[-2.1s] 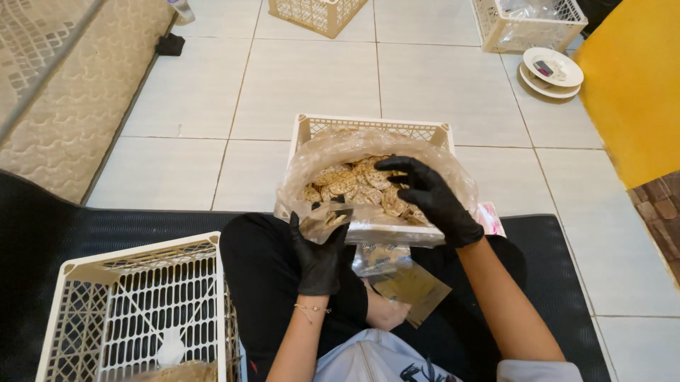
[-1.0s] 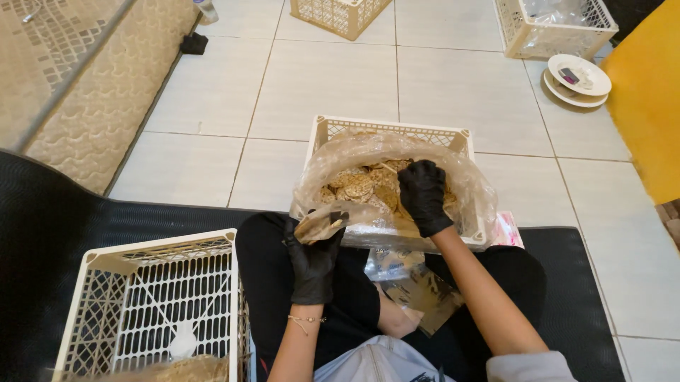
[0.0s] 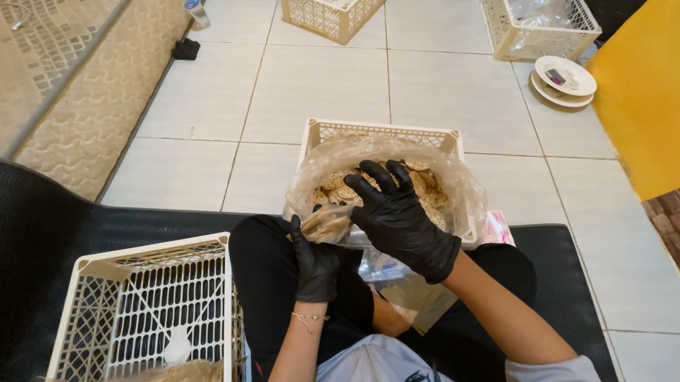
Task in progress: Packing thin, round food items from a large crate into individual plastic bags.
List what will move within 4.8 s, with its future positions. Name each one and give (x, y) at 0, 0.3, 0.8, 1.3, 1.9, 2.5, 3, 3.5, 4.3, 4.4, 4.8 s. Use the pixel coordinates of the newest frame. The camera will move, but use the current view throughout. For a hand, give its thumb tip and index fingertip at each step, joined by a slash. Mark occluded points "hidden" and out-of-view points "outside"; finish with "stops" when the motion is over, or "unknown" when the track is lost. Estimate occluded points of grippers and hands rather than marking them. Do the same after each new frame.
small clear plastic bag of chips: (325, 224) (323, 223) (309, 220) (315, 231) (320, 232) (318, 234) (320, 227) (331, 220) (332, 221) (326, 222) (321, 223)
thin round chip: hidden hidden hidden hidden hidden (409, 188) (410, 176) (369, 207) hidden hidden hidden
left hand: (301, 205)/(322, 206) (308, 205)/(327, 207) (290, 216)/(308, 212) (293, 225)/(322, 218) (297, 226)/(320, 220) (296, 226)/(320, 222) (295, 221)/(321, 213) (305, 210)/(329, 202) (314, 217)/(337, 211) (307, 219)/(331, 211) (301, 222)/(325, 213)
right hand: (346, 214)/(342, 187) (339, 213)/(338, 205) (423, 159)/(408, 151) (407, 186)/(416, 173) (422, 181)/(429, 172) (409, 199)/(414, 196) (427, 181)/(428, 172) (387, 208)/(381, 203) (392, 186)/(379, 177) (406, 171)/(400, 160) (392, 210)/(389, 193)

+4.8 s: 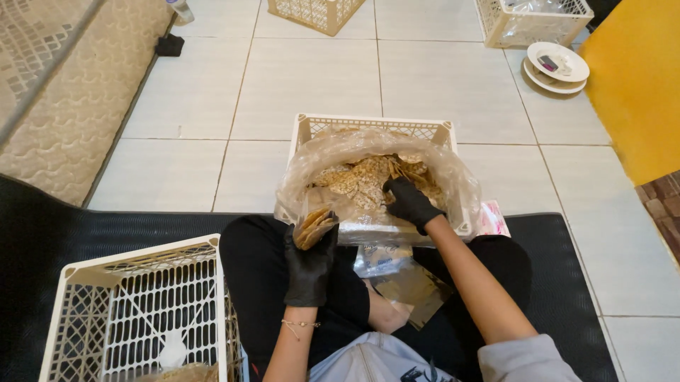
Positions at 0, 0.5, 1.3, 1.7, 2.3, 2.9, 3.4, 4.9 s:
thin round chip: hidden hidden (422, 174) (426, 198) hidden hidden hidden hidden
left hand: (293, 224)/(318, 214) (291, 225)/(314, 216) (287, 229)/(308, 229) (284, 226)/(306, 225) (286, 232)/(310, 222) (290, 228)/(307, 227) (286, 229)/(306, 219) (287, 222)/(298, 223)
right hand: (387, 207)/(383, 190) (393, 196)/(393, 184) (426, 167)/(429, 165) (430, 169)/(431, 163) (419, 219)/(420, 194) (409, 193)/(396, 184) (378, 218)/(379, 208) (382, 192)/(385, 185)

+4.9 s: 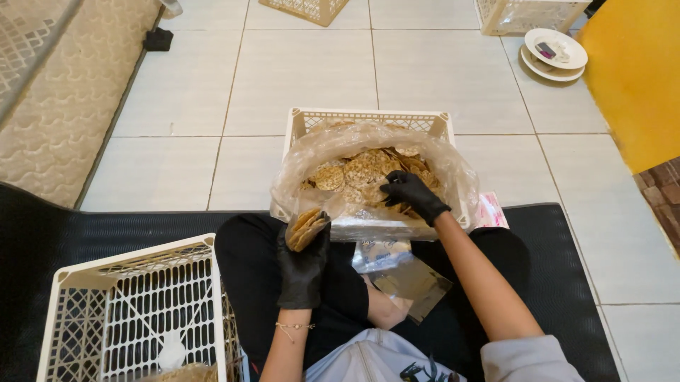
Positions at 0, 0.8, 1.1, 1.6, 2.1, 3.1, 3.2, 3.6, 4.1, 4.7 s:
thin round chip: hidden hidden (416, 185) (402, 167) (371, 179) hidden hidden hidden hidden hidden
left hand: (285, 221)/(296, 221) (296, 220)/(316, 211) (295, 224)/(317, 211) (297, 222)/(303, 227) (306, 222)/(320, 216) (296, 226)/(314, 218) (295, 229)/(316, 215) (293, 227)/(312, 221) (299, 229)/(317, 216) (291, 242)/(310, 224)
right hand: (380, 187)/(384, 180) (397, 206)/(402, 184) (421, 182)/(425, 172) (407, 154)/(405, 145) (374, 183)/(378, 170) (404, 217)/(403, 208) (404, 213)/(406, 207) (419, 186)/(420, 186) (407, 170)/(404, 164) (434, 196)/(421, 193)

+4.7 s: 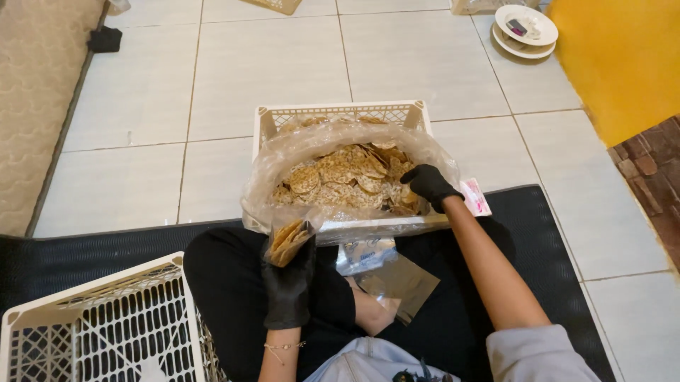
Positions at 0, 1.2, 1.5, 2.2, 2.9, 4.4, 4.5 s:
small clear plastic bag of chips: (288, 239) (288, 241) (286, 241) (286, 243) (285, 243) (307, 228) (309, 229)
thin round chip: hidden hidden hidden hidden hidden (345, 221) (330, 227)
left hand: (270, 247)/(289, 226) (267, 247)/(289, 230) (262, 247)/(285, 231) (262, 248)/(286, 235) (269, 246)/(290, 229) (271, 227)/(301, 225) (273, 221)/(307, 218)
right hand: (413, 186)/(400, 183) (405, 198)/(402, 194) (402, 189)/(409, 183) (401, 181)/(399, 169) (382, 194)/(384, 179) (349, 221)/(345, 199) (341, 223)/(330, 214)

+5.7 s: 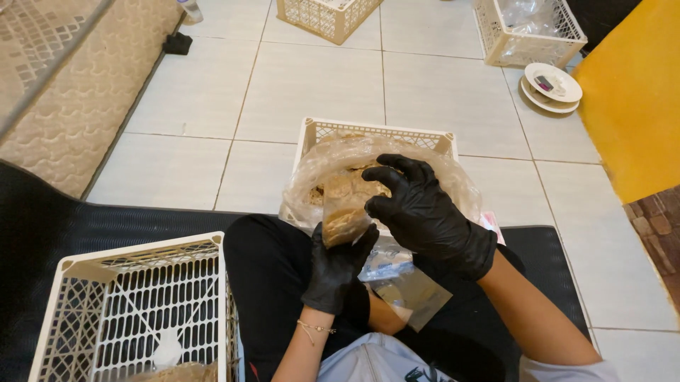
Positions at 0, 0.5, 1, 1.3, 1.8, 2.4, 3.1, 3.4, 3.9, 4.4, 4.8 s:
small clear plastic bag of chips: (346, 215) (345, 238) (274, 248) (196, 269) (148, 343) (213, 356) (198, 335) (213, 315) (207, 328) (194, 325) (175, 299)
left hand: (324, 216)/(354, 218) (355, 257)/(343, 216) (302, 267)/(284, 229) (217, 296)/(196, 265) (111, 361)/(114, 345) (214, 333)/(215, 337) (208, 342)/(194, 340) (231, 331)/(222, 319) (213, 347)/(208, 341) (203, 344)/(184, 323) (144, 322)/(128, 309)
right hand: (369, 213)/(365, 188) (344, 225)/(338, 196) (301, 277)/(287, 230) (222, 281)/(215, 259) (174, 347)/(167, 319) (210, 296)/(191, 278) (202, 299)/(188, 283) (222, 305)/(203, 298) (221, 319)/(197, 315) (201, 302)/(200, 297) (177, 274)/(182, 276)

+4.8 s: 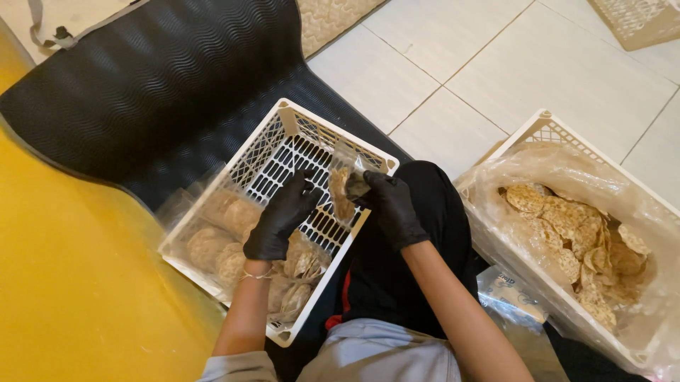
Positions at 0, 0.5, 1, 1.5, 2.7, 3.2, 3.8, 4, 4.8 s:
small clear plastic bag of chips: (345, 191) (335, 200) (320, 169) (317, 176) (336, 236) stops
left hand: (326, 192)/(317, 173) (330, 192)/(329, 190) (291, 154)/(292, 153) (298, 157)/(297, 159) (346, 233)/(342, 220) (342, 225)/(334, 225) (355, 201)/(342, 215) (356, 202)/(335, 200) (523, 290)/(506, 294)
right hand: (360, 173)/(359, 177) (354, 192)/(335, 179) (331, 212)/(335, 207) (356, 214)/(353, 197) (363, 224)/(351, 197) (357, 229)/(350, 204) (385, 221)/(383, 184) (461, 229)/(457, 201) (554, 360)/(582, 351)

